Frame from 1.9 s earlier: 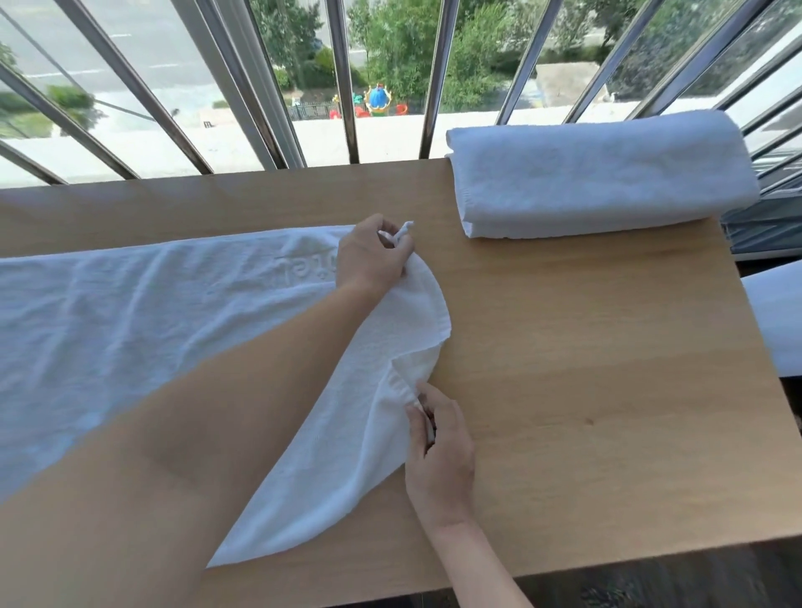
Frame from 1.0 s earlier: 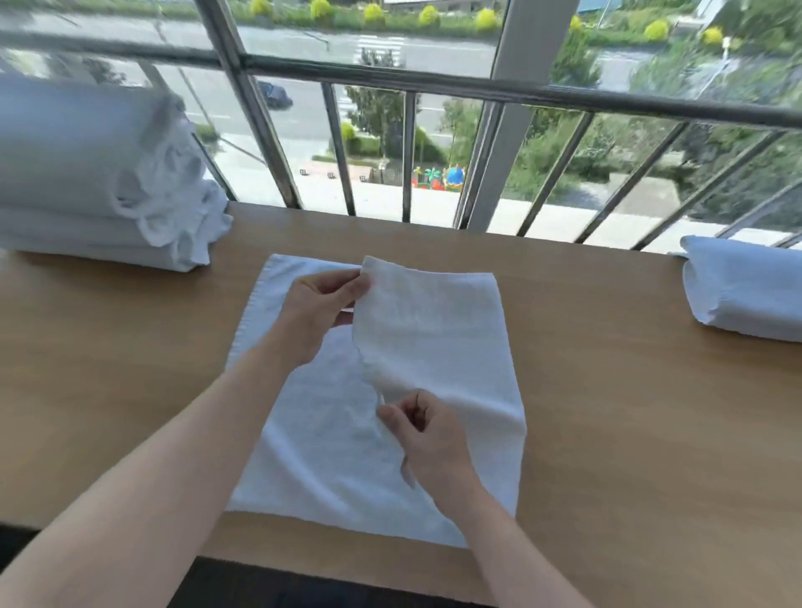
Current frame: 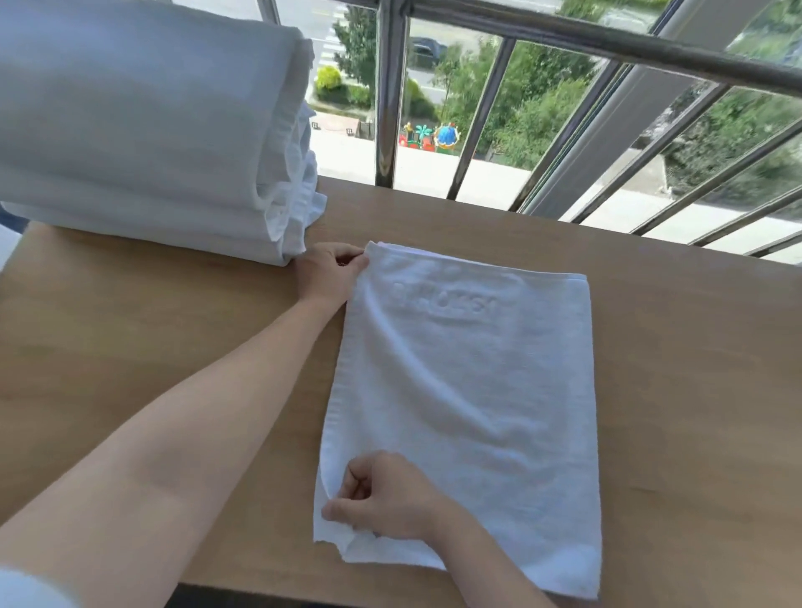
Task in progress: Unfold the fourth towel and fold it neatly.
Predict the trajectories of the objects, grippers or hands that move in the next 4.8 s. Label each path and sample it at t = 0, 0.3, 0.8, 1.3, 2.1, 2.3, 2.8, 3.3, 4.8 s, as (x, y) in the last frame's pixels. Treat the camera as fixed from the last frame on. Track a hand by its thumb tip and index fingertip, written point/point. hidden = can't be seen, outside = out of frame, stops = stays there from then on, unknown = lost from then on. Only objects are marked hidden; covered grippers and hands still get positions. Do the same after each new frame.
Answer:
white towel with embossed lettering: (466, 407) (462, 408) (459, 405) (490, 414) (490, 399) (496, 387) stops
left hand: (365, 258)/(364, 255) (369, 255)/(365, 254) (368, 377)/(351, 359) (430, 392)/(415, 342) (473, 343)/(460, 292) (472, 342)/(456, 290) (464, 334)/(449, 283) (458, 328)/(446, 278) (489, 439)/(489, 396)
right hand: (323, 510)/(351, 509) (314, 488)/(337, 507) (434, 397)/(413, 371) (492, 366)/(493, 328) (512, 328)/(524, 290) (558, 318)/(576, 285) (570, 315)/(579, 287) (492, 415)/(516, 369) (555, 448)/(578, 404)

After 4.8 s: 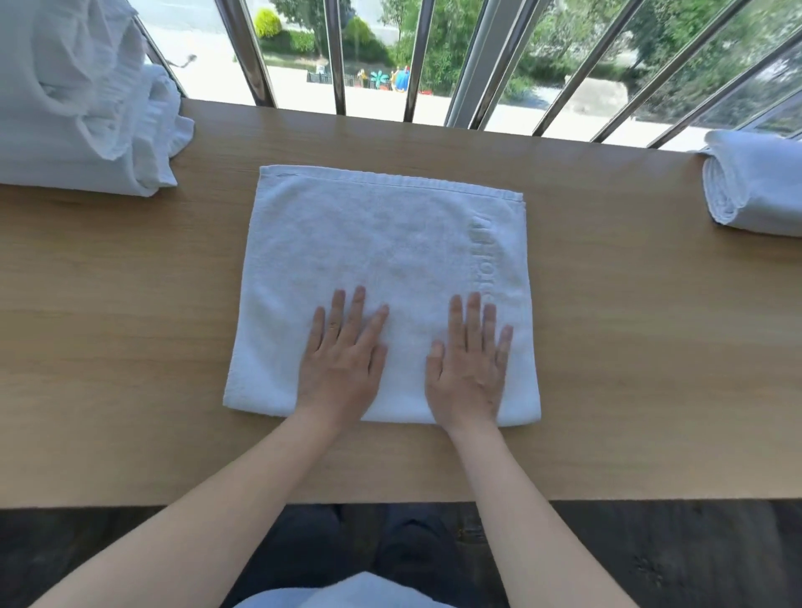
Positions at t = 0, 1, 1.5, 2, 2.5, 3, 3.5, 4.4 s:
left hand: (378, 342)/(377, 303) (342, 264)/(335, 218) (330, 206)/(319, 165) (372, 339)/(369, 294) (342, 330)/(330, 279) (338, 333)/(339, 289) (285, 370)/(302, 342) (269, 318)/(258, 310)
right hand: (441, 342)/(462, 300) (390, 336)/(411, 290) (392, 333)/(412, 285) (396, 330)/(412, 288) (373, 308)/(377, 266) (378, 364)/(391, 319) (422, 402)/(441, 356) (424, 347)/(456, 369)

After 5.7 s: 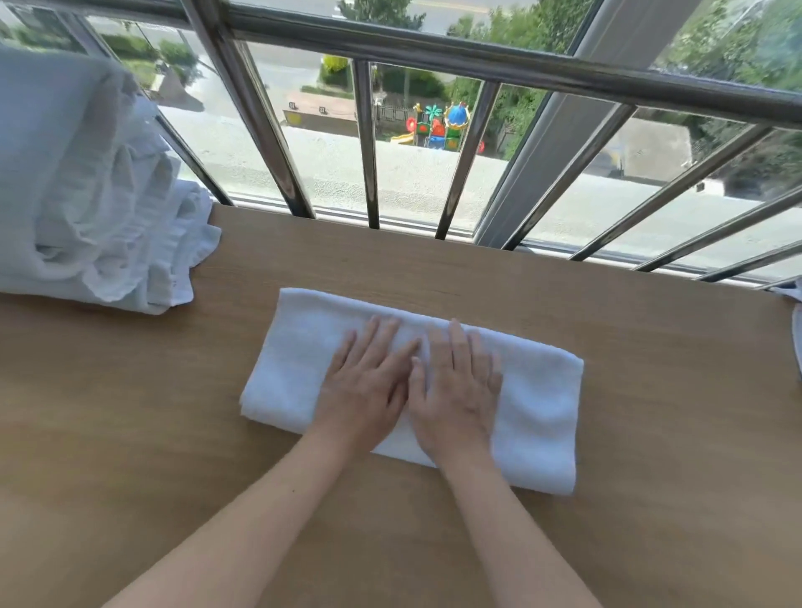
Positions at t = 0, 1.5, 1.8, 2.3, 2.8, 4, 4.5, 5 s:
white towel with embossed lettering: (416, 382) (389, 386) (234, 379) hidden outside hidden hidden hidden
left hand: (402, 369)/(409, 335) (368, 332)/(350, 350) (262, 288)/(273, 322) outside outside outside outside outside
right hand: (423, 363)/(435, 326) (421, 367)/(443, 354) (337, 336)/(357, 331) outside outside/(79, 58) outside/(7, 32) outside/(48, 46) outside

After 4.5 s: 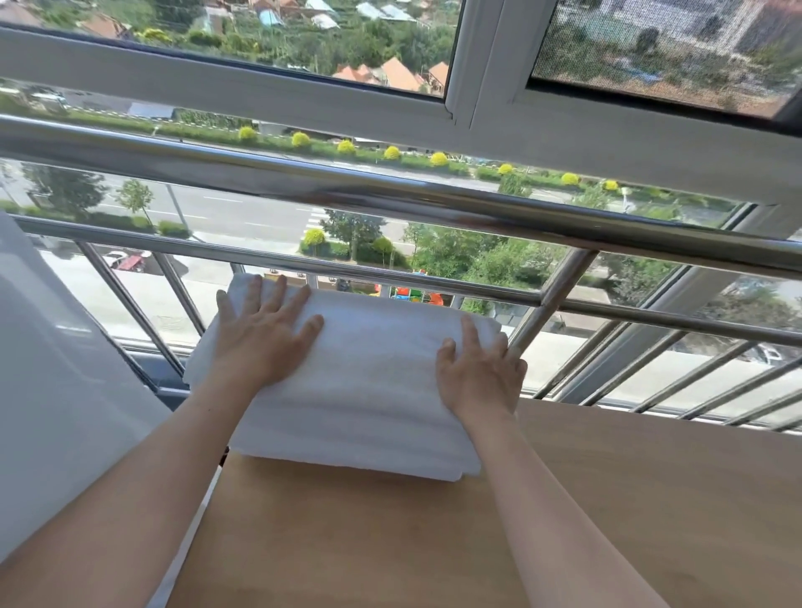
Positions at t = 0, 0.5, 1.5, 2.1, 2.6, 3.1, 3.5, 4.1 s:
left hand: (317, 314)/(305, 283) (435, 335)/(429, 304) (466, 353)/(450, 305) (464, 355)/(448, 302) (462, 358)/(460, 317) (432, 348)/(435, 313) (289, 317)/(280, 283) (292, 325)/(277, 292)
right hand: (451, 340)/(471, 317) (473, 337)/(493, 306) (465, 328)/(487, 301) (455, 332)/(473, 300) (466, 340)/(466, 312) (459, 351)/(467, 322) (471, 353)/(486, 327) (431, 348)/(445, 320)

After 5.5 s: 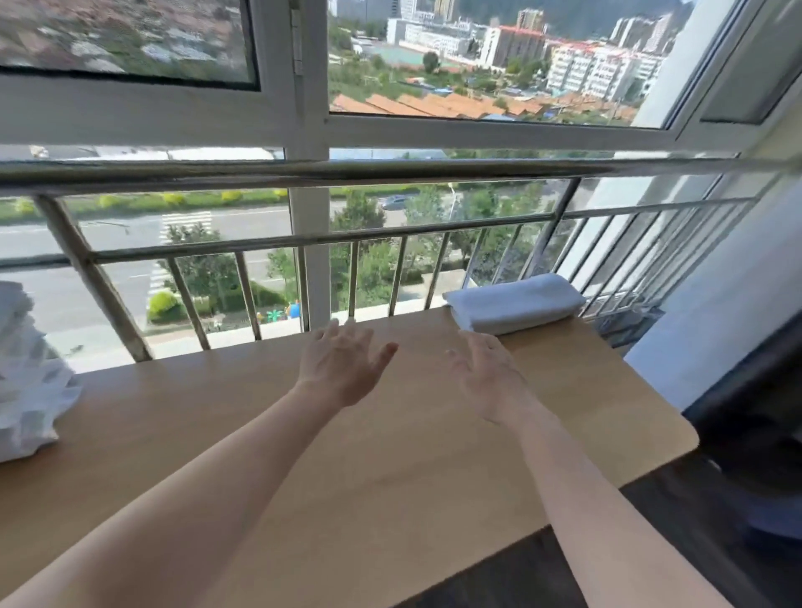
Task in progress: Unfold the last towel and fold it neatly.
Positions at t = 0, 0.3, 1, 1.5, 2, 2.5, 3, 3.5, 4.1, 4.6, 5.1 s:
white folded towel: (514, 301) (514, 301) (514, 301) (514, 301) (500, 314) (510, 307) (477, 281) (359, 345) (45, 376) outside outside
left hand: (393, 344)/(367, 335) (465, 327)/(438, 322) (537, 313)/(512, 306) (527, 322)/(508, 309) (512, 303)/(500, 304) (501, 282)/(493, 278) (473, 267)/(456, 266) (311, 361)/(282, 356) outside outside outside
right hand: (451, 350)/(462, 330) (519, 334)/(525, 320) (564, 301)/(562, 292) (535, 317)/(528, 300) (546, 300)/(541, 293) (556, 270)/(554, 269) (532, 247)/(530, 244) (423, 297)/(426, 288) (94, 291)/(139, 283) outside outside

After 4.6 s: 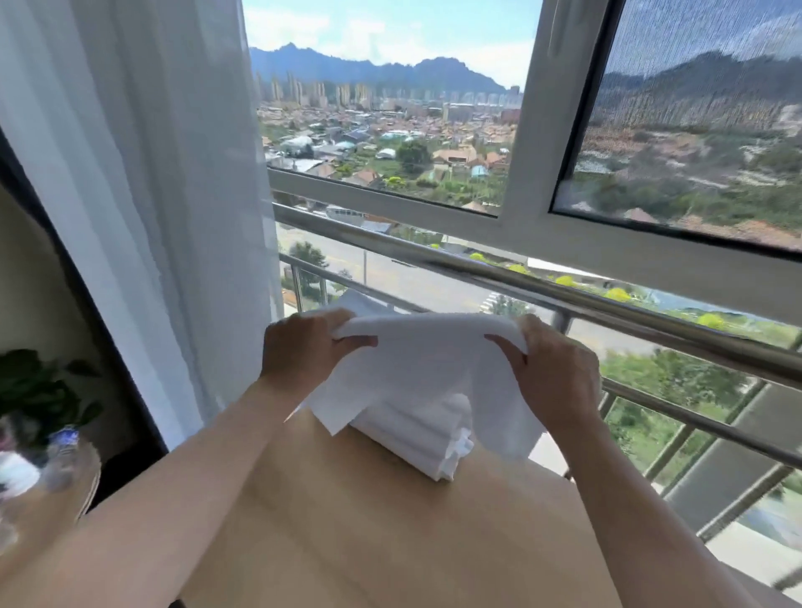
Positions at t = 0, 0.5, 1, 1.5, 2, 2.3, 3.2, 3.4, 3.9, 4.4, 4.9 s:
white folded towel: (426, 364) (404, 299) (395, 324) (395, 328) (403, 327) (395, 340) (395, 340) (395, 340) (395, 340) (395, 340) hidden
left hand: (379, 339)/(353, 325) (368, 260)/(344, 252) (344, 317)/(334, 312) (354, 310)/(325, 313) (380, 319)/(383, 316) (389, 325)/(397, 310) (358, 312)/(371, 302) (394, 341)/(406, 326) (458, 430)/(473, 408) outside/(650, 590) outside
right hand: (496, 331)/(522, 336) (494, 284)/(493, 273) (445, 384)/(445, 364) (448, 378)/(444, 366) (430, 333)/(440, 339) (403, 327)/(424, 323) (465, 360)/(483, 351) (465, 377)/(478, 365) (526, 485)/(547, 466) outside outside

